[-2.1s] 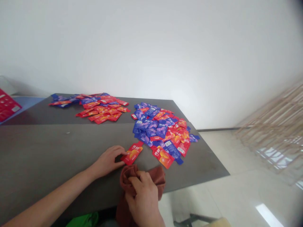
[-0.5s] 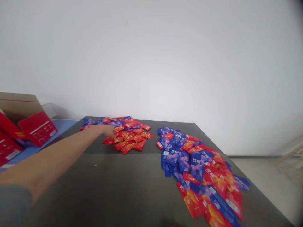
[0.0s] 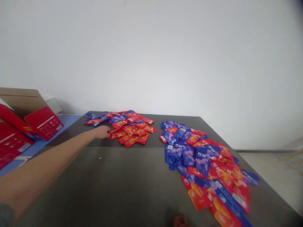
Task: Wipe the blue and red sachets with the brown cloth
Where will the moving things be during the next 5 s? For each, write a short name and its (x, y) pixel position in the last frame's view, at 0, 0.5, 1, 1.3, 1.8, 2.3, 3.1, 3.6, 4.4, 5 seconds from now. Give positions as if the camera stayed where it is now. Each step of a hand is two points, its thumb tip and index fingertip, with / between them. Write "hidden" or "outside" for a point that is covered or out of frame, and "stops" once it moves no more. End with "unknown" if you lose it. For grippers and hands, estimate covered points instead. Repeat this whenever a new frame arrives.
brown cloth: hidden outside (147, 226) (149, 221) (168, 209) (168, 208) (164, 207) (164, 205) (156, 222) (173, 211)
red sachet: (115, 131) (114, 143) (128, 174) (141, 201) (144, 203) (144, 201) (145, 199) (146, 200) (141, 203) (149, 204)
left hand: (109, 137)/(107, 137) (108, 149)/(108, 150) (148, 214)/(148, 208) (145, 215)/(146, 207) (145, 209)/(144, 204) (144, 206)/(142, 201) (144, 205)/(142, 202) (143, 204)/(142, 201) (144, 206)/(144, 200) (144, 208)/(144, 200)

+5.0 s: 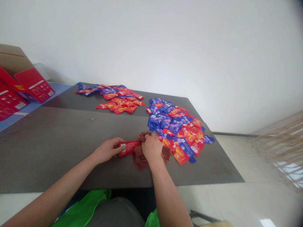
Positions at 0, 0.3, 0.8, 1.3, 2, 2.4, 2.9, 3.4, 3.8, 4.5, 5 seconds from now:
brown cloth: (147, 153) (134, 159) (140, 159) (149, 172) (149, 171) (146, 171) (134, 165) (139, 174) (138, 166) (134, 166) (133, 163)
red sachet: (129, 148) (124, 150) (128, 149) (129, 151) (129, 153) (130, 162) (123, 154) (129, 154) (125, 157) (129, 149) (127, 151)
left hand: (125, 149)/(126, 147) (126, 148)/(126, 147) (126, 148)/(126, 147) (125, 148)/(126, 147) (117, 156)/(123, 156) (122, 164)/(121, 161) (121, 162)/(123, 152) (123, 161)/(124, 155) (122, 160)/(124, 155) (125, 149)/(126, 152) (124, 150)/(125, 152)
right hand: (145, 141)/(145, 140) (132, 147)/(133, 145) (137, 146)/(138, 144) (147, 158)/(148, 155) (148, 158)/(148, 153) (143, 159)/(142, 154) (127, 151)/(132, 148) (134, 161)/(135, 155) (132, 155)/(133, 151) (128, 152)/(131, 149) (130, 149)/(131, 147)

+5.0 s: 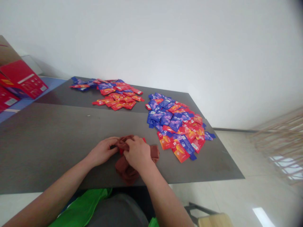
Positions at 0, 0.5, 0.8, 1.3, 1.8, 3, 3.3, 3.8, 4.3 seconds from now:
brown cloth: (133, 161) (141, 155) (133, 159) (134, 161) (146, 151) (138, 155) (138, 154) (142, 172) (143, 166)
red sachet: (126, 148) (129, 148) (124, 147) (125, 149) (130, 146) (128, 146) (127, 146) (132, 144) (142, 133)
left hand: (122, 148)/(124, 149) (123, 148)/(123, 151) (122, 148)/(124, 150) (123, 148)/(124, 151) (122, 148)/(122, 151) (122, 148)/(122, 151) (123, 147)/(121, 151) (122, 147)/(121, 152) (132, 132)/(131, 134)
right hand: (129, 147)/(130, 145) (137, 143)/(137, 142) (130, 145)/(131, 144) (129, 147)/(130, 145) (143, 140)/(142, 138) (136, 141)/(135, 141) (133, 143)/(133, 139) (139, 160)/(137, 158) (136, 168)/(136, 165)

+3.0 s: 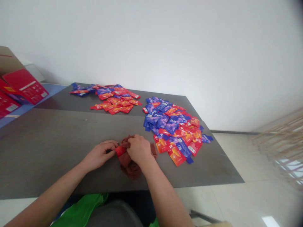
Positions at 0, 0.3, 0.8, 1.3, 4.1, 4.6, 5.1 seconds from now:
brown cloth: (134, 158) (133, 158) (136, 177) (138, 170) hidden (138, 169) (123, 153)
red sachet: (123, 149) (121, 150) (126, 148) (138, 136) (158, 140) stops
red sachet: (99, 107) (99, 107) (99, 107) (99, 107) (98, 111) (105, 128) (110, 148)
left hand: (117, 151)/(117, 155) (117, 151)/(116, 155) (117, 150)/(116, 155) (128, 136)/(127, 138) (97, 111)/(95, 112) (102, 127)/(98, 129) (113, 148)/(118, 146)
right hand: (131, 145)/(130, 144) (128, 146)/(128, 143) (133, 164)/(131, 161) (130, 172)/(130, 169) unknown

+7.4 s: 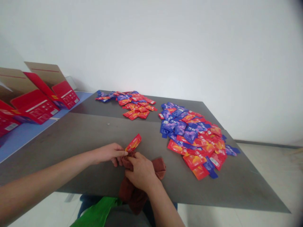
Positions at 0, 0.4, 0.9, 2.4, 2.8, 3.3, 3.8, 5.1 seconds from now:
brown cloth: (140, 182) (139, 183) (130, 164) (149, 171) (142, 171) (140, 168) (128, 160) (151, 158)
red sachet: (133, 144) (130, 144) (129, 140) (135, 154) (129, 154) (131, 153) hidden (132, 156)
left hand: (130, 153)/(128, 162) (130, 156)/(126, 163) (126, 154)/(127, 153) (123, 154)/(123, 159) (124, 157)/(125, 159) (125, 157)/(126, 162) (125, 157)/(130, 152) (124, 157)/(119, 163)
right hand: (128, 170)/(125, 161) (127, 172)/(125, 162) (121, 158)/(118, 153) (152, 154)/(153, 147) (144, 154)/(146, 148) (143, 152)/(146, 146) (120, 165)/(119, 154) (143, 148)/(145, 146)

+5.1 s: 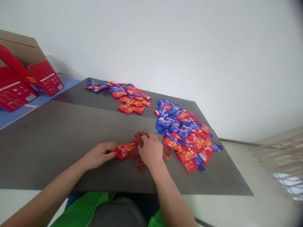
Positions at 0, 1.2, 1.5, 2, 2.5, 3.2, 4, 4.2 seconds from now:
brown cloth: (147, 153) (145, 156) (128, 159) (128, 158) (134, 157) (151, 156) (155, 173) (156, 173)
right hand: (139, 144)/(140, 141) (139, 146)/(140, 143) (125, 151)/(126, 148) (124, 150)/(126, 146) (131, 147)/(133, 143) (147, 147)/(147, 144) (153, 163)/(153, 159) (153, 163)/(153, 159)

